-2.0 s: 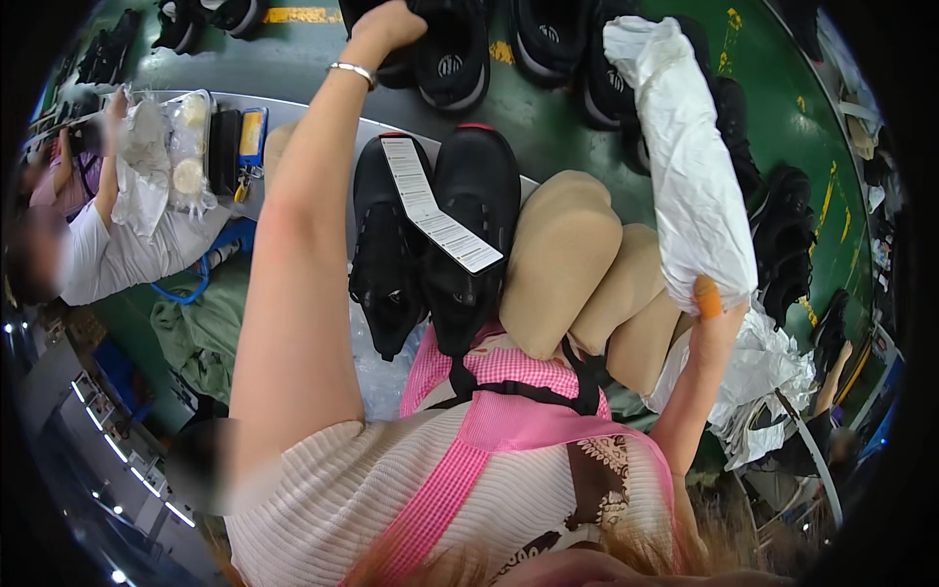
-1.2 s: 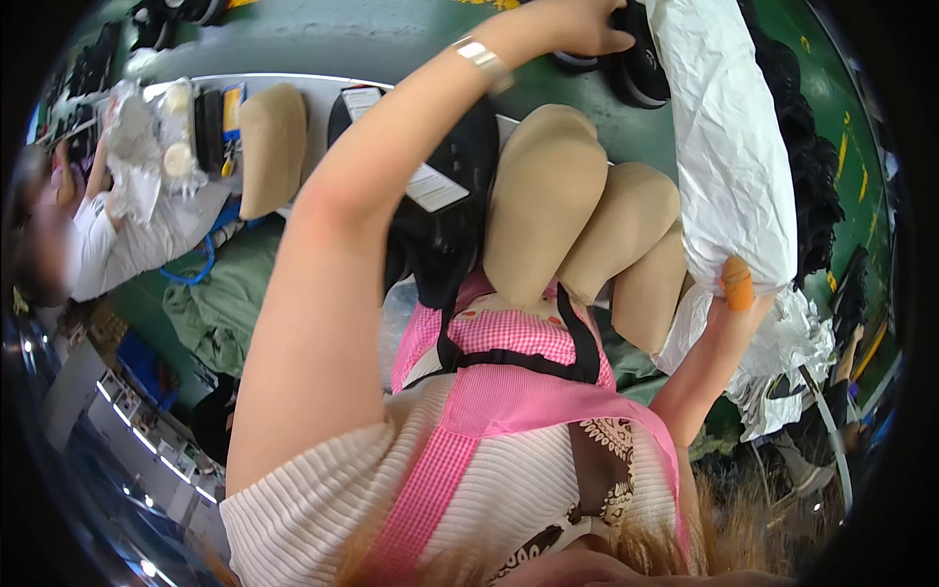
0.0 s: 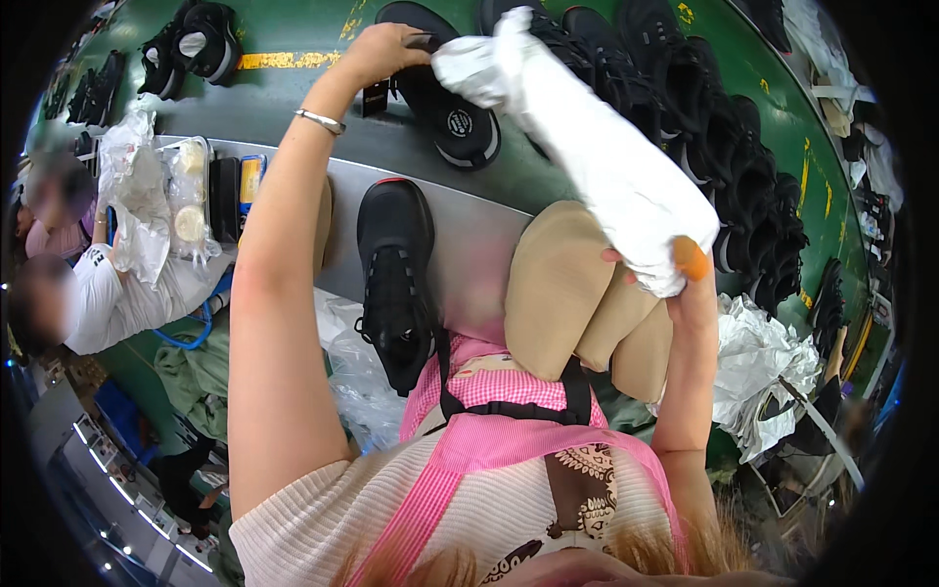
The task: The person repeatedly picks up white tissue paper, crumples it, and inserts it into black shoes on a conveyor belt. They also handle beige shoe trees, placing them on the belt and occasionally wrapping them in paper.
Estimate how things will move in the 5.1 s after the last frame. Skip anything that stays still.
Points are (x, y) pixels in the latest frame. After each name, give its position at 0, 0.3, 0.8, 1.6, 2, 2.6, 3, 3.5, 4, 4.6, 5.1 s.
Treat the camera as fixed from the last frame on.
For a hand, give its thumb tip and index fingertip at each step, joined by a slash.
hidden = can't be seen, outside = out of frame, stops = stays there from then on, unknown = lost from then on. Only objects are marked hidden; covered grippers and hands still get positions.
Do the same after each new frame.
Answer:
insert wrapped in white paper: (594, 154) (525, 123) (480, 90) (449, 84) (439, 73) (394, 88) (372, 86) (302, 31) (281, 45) stops
black shoe with white tag: (445, 91) (443, 97) (447, 107) (425, 76) (435, 85) (398, 89) (376, 83) (320, 27) outside stops
black sneaker: (516, 29) (516, 29) (516, 29) (516, 29) (516, 29) (516, 29) (516, 29) (516, 29) (484, 47) (611, 154) (597, 109)
black sneaker: (602, 51) (602, 51) (602, 51) (602, 51) (602, 51) (602, 51) (602, 51) (602, 51) (565, 98) (679, 191) (668, 156)
black sneaker: hidden hidden hidden hidden hidden (624, 31) (624, 31) (624, 31) (612, 83) (721, 189) (728, 155)
black sneaker: hidden hidden hidden hidden hidden hidden hidden (692, 63) (679, 126) hidden hidden
left hand: (435, 56)/(430, 35) (426, 46)/(412, 41) (435, 39)/(420, 28) (409, 46)/(406, 34) (407, 45)/(406, 34) (384, 94)/(347, 83) (370, 86)/(334, 82) outside (526, 88)/(503, 72) (602, 137)/(582, 106) (368, 330)/(351, 260)
right hand: (676, 236)/(644, 201) (590, 126)/(572, 143) (466, 84)/(492, 100) (439, 102)/(451, 39) (433, 76)/(441, 40) (401, 91)/(408, 51) (384, 77)/(404, 55) (642, 104)/(647, 77) (623, 129)/(633, 114) (728, 190)/(736, 165) (592, 209)/(587, 185)

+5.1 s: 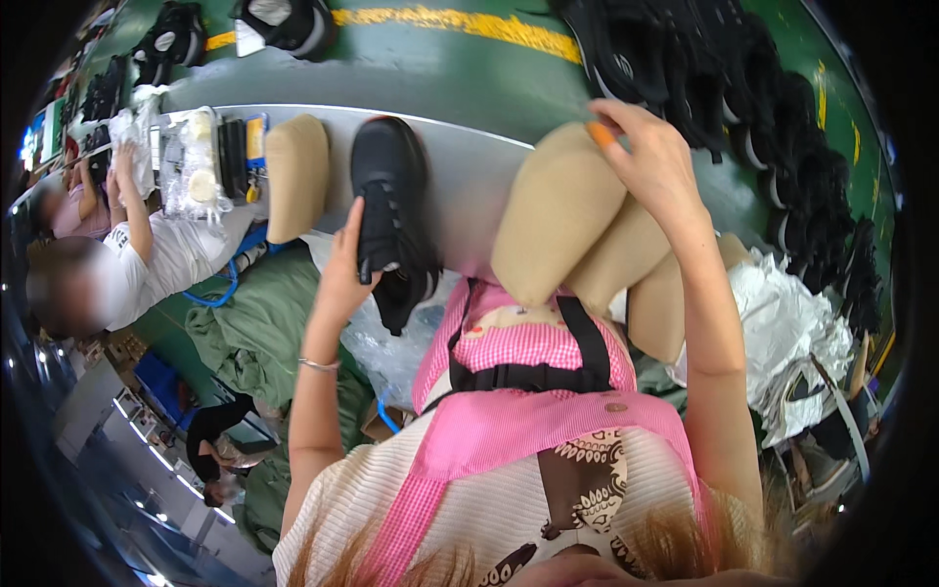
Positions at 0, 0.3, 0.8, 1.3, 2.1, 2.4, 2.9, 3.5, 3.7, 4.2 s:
black shoe with red toe trim: (393, 220) (386, 211) (177, 57) outside outside stops
black sneaker: (616, 51) (616, 51) (616, 51) (616, 51) (593, 49) (590, 51) (609, 25) stops
beige shoe tree: (555, 217) (555, 217) (555, 217) (555, 217) (555, 217) (555, 217) (555, 217) (571, 258) (578, 263) (607, 283)
left hand: (378, 273)/(356, 201) (355, 239)/(339, 181) (163, 79)/(147, 53) outside outside outside (609, 92)/(615, 77) (552, 164)/(557, 154) (554, 156)/(550, 135) (594, 261)/(586, 219)
right hand: (607, 134)/(600, 109) (615, 138)/(610, 118) (642, 160)/(631, 133) (678, 150)/(670, 121) outside outside (628, 154)/(634, 130) (544, 209)/(566, 187) (544, 211)/(560, 197) (788, 293)/(812, 293)

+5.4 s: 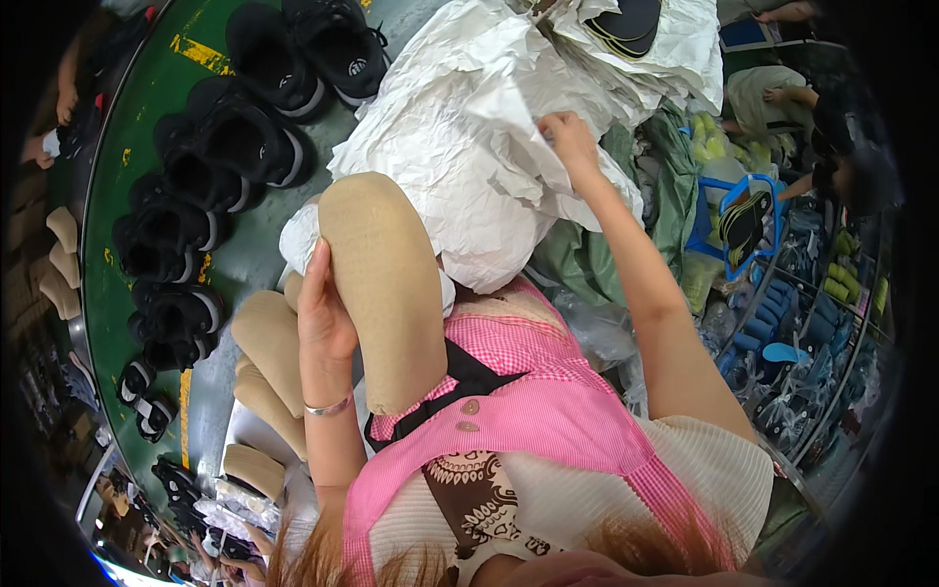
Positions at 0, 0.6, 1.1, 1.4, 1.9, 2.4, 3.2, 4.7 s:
beige shoe tree: (384, 291) (480, 276) (468, 185) (465, 154) hidden hidden hidden hidden
white tissue paper sheet: (469, 139) (463, 127) (502, 16) outside (320, 193) (319, 214) (301, 210) (303, 193)
white tissue paper sheet: hidden hidden hidden hidden hidden hidden (548, 69) (460, 123)
left hand: (318, 244)/(353, 223) (452, 206)/(464, 203) (437, 135)/(448, 147) (410, 103)/(427, 104) (254, 187)/(297, 124) (207, 211)/(251, 133) (205, 261)/(218, 216) (265, 254)/(267, 208)
right hand: (532, 137)/(539, 119) (468, 90)/(455, 62) outside outside (434, 369)/(369, 331) (292, 176)/(311, 40) (585, 33)/outside (326, 235)/(301, 157)

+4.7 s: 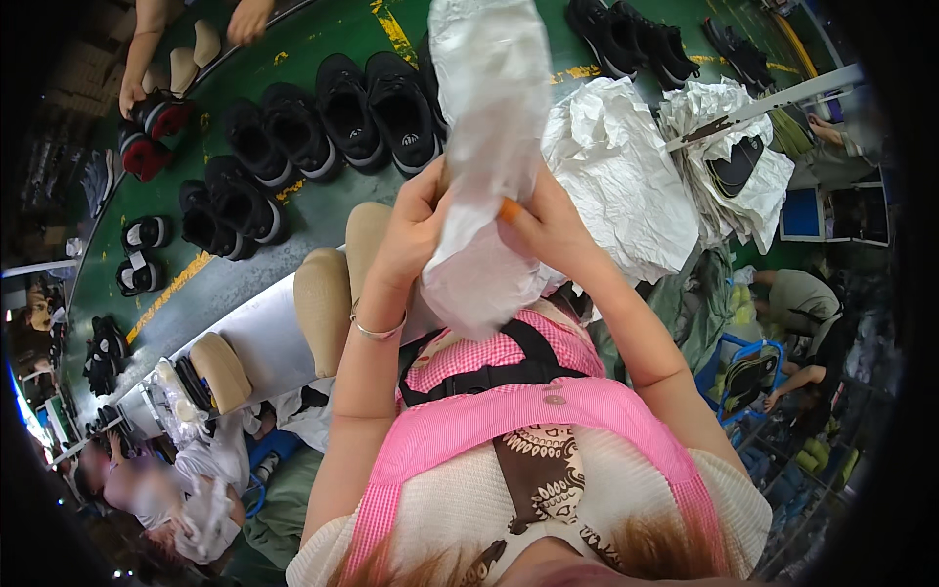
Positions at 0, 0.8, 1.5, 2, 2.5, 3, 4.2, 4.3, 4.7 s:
white tissue paper sheet: (487, 161) (444, 171) (510, 266) (484, 302) (360, 214) (426, 227) (499, 208) (509, 219) (488, 246)
left hand: (446, 177)/(458, 151) (315, 133)/(337, 114) (470, 232)/(493, 207) (475, 301)/(489, 256) (259, 198)/(289, 146) (300, 185)/(353, 138) (411, 216)/(424, 166) (407, 217)/(426, 169) (385, 200)/(413, 179)
right hand: (488, 199)/(500, 138) (471, 132)/(519, 84) (550, 212)/(502, 210) (479, 172)/(468, 183) (432, 259)/(427, 126) (509, 235)/(488, 144) (514, 131)/(519, 84) (505, 125)/(510, 77) (508, 110)/(496, 103)

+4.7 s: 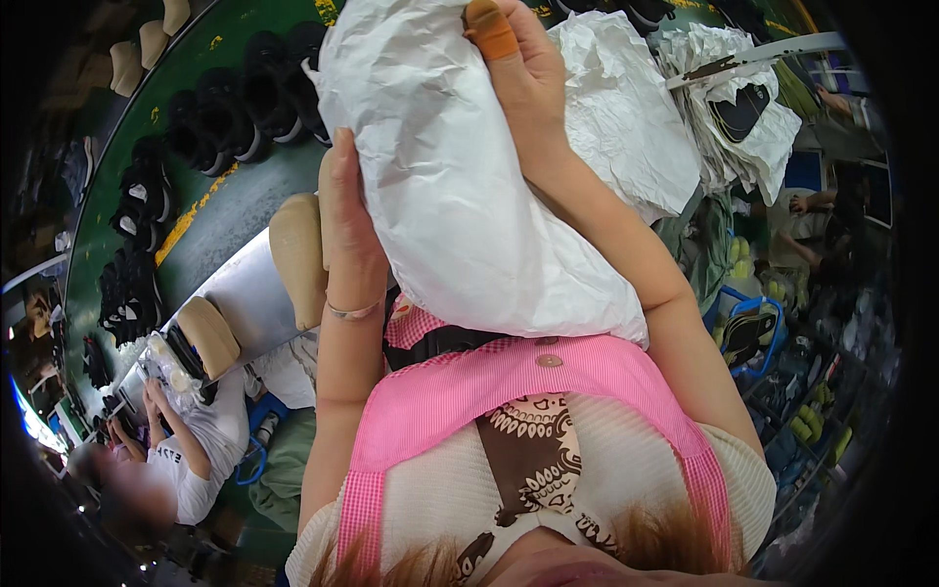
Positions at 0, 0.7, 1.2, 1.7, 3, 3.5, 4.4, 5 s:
black sneaker: (197, 135) (197, 135) (197, 135) (197, 135) (197, 135) (197, 135) (225, 150) (247, 130)
black sneaker: (230, 116) (230, 116) (230, 116) (230, 116) (230, 116) (230, 116) (246, 122) (202, 145)
white tissue paper sheet: (455, 176) (397, 109) (420, 104) (503, 86) (377, 95) (335, 131) (329, 107) (291, 136)
left hand: (338, 134)/(374, 111) (254, 72)/(306, 29) (292, 64)/(332, 24) (367, 54)/(388, 50) (380, 137)/(384, 120) (260, 127)/(211, 127) (264, 139)/(255, 146) (247, 132)/(234, 109)
right hand: (466, 20)/(454, 16) (530, 164)/(532, 113) (557, 114)/(497, 103) (591, 61)/(535, 46) (475, 83)/(448, 82) (389, 162)/(386, 95) (358, 135)/(375, 72) (314, 120)/(315, 89)

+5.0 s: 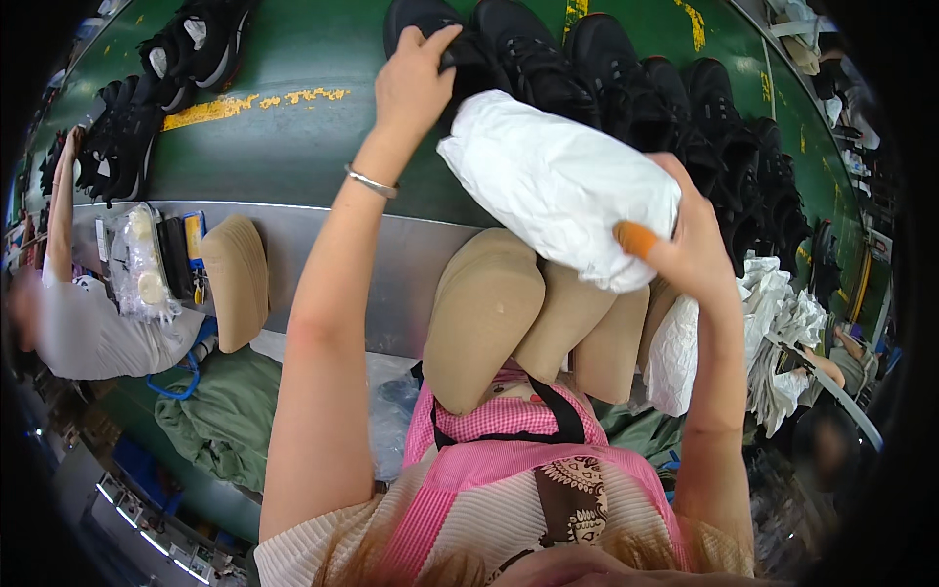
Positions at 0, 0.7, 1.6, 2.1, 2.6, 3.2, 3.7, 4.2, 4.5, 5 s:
black sneaker: (440, 62) (438, 78) (425, 91) (411, 81) (406, 86) (403, 89) (390, 82) (380, 82) (370, 76) (370, 82)
white tissue paper sheet: (560, 188) (506, 124) (473, 96) (448, 105) (441, 107) (417, 94) (397, 71) (379, 75) (373, 90) (384, 92)
left hand: (445, 68)/(456, 27) (444, 73)/(447, 47) (435, 106)/(415, 48) (427, 126)/(390, 66) (443, 144)/(378, 63) (416, 113)/(332, 59) (400, 92)/(332, 65) (386, 96)/(338, 89) (365, 65)/(345, 25) (392, 55)/(386, 33)
right hand: (625, 230)/(633, 172) (542, 123)/(568, 75) (466, 87)/(514, 53) (462, 130)/(463, 53) (455, 120)/(424, 32) (436, 94)/(433, 43) (408, 72)/(433, 52) (392, 81)/(417, 65) (392, 87)/(412, 71) (400, 80)/(422, 72)

